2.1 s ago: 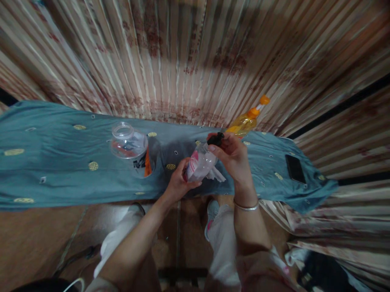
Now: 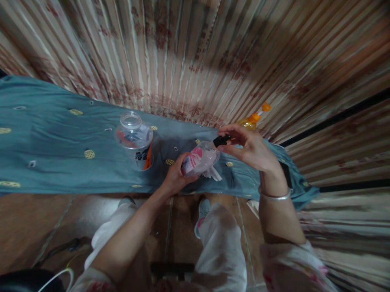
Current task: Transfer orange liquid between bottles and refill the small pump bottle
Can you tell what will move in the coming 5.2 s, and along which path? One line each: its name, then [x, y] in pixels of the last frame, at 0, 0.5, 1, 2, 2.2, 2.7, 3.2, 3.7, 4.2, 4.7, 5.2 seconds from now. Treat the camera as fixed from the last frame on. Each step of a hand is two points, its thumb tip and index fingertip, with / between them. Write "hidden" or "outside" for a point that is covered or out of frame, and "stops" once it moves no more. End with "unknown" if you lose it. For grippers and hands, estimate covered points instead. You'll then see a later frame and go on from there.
right hand: [215, 149]/[216, 135] [222, 148]/[214, 142] [218, 149]/[217, 144] [216, 152]/[212, 139] [214, 149]/[213, 141] [213, 149]/[212, 139] [215, 150]/[212, 143] [213, 150]/[212, 142] [213, 150]/[211, 139] stops

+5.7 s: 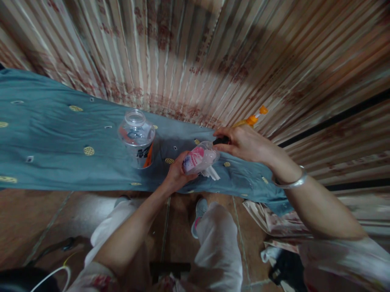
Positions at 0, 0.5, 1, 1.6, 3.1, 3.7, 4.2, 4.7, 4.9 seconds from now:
small clear bottle with pink label: [200, 158] [201, 158] [202, 158] [204, 156] [234, 148] stops
black pump cap: [221, 141] [222, 141] [224, 140] [228, 138] [249, 135] [248, 136] [251, 138] stops
left hand: [198, 176]/[192, 154] [199, 175]/[192, 153] [199, 175]/[192, 153] [202, 173]/[192, 150] [229, 164]/[226, 145] [226, 168]/[223, 150] [194, 174]/[189, 153] [147, 165]/[95, 143] [152, 152]/[100, 131]
right hand: [212, 147]/[212, 139] [214, 147]/[215, 139] [215, 144]/[217, 143] [216, 142]/[220, 141] [245, 140]/[243, 132] [246, 140]/[245, 132] [223, 145]/[224, 134] [184, 168]/[184, 159] [185, 167]/[188, 158]

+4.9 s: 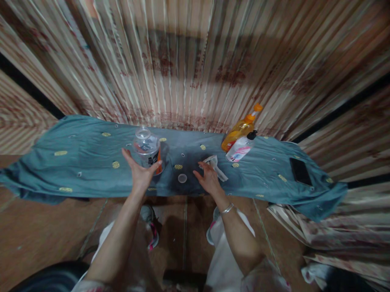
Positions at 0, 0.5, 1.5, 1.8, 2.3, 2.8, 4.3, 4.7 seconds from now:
large clear bottle with orange label: [148, 151] [150, 151] [178, 153] [173, 152] [172, 152] [171, 151] [168, 156] [166, 154]
crumpled white tissue: [214, 166] [211, 168] [199, 149] [179, 150] [172, 149] [168, 153] [178, 138] [185, 145]
left hand: [162, 160]/[122, 148] [163, 158]/[136, 141] [187, 167]/[173, 149] [182, 164]/[169, 148] [180, 164]/[166, 147] [178, 164]/[163, 145] [172, 163]/[169, 145] [173, 161]/[166, 144]
right hand: [194, 171]/[195, 163] [200, 169]/[207, 157] [201, 148]/[200, 138] [186, 152]/[184, 136] [182, 157]/[182, 136] [187, 160]/[177, 140] [182, 141]/[181, 142] [185, 141]/[188, 144]

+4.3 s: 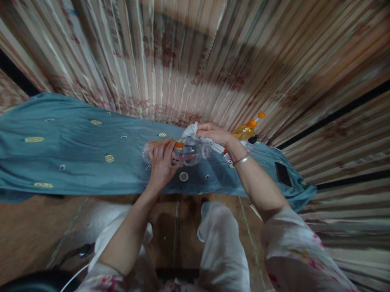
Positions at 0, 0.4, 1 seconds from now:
crumpled white tissue: [196, 135] [198, 143] [189, 174]
left hand: [175, 160]/[175, 142] [177, 158]/[172, 140] [175, 156]/[166, 138]
right hand: [192, 139]/[191, 139] [193, 139]/[195, 142] [189, 168]/[188, 161]

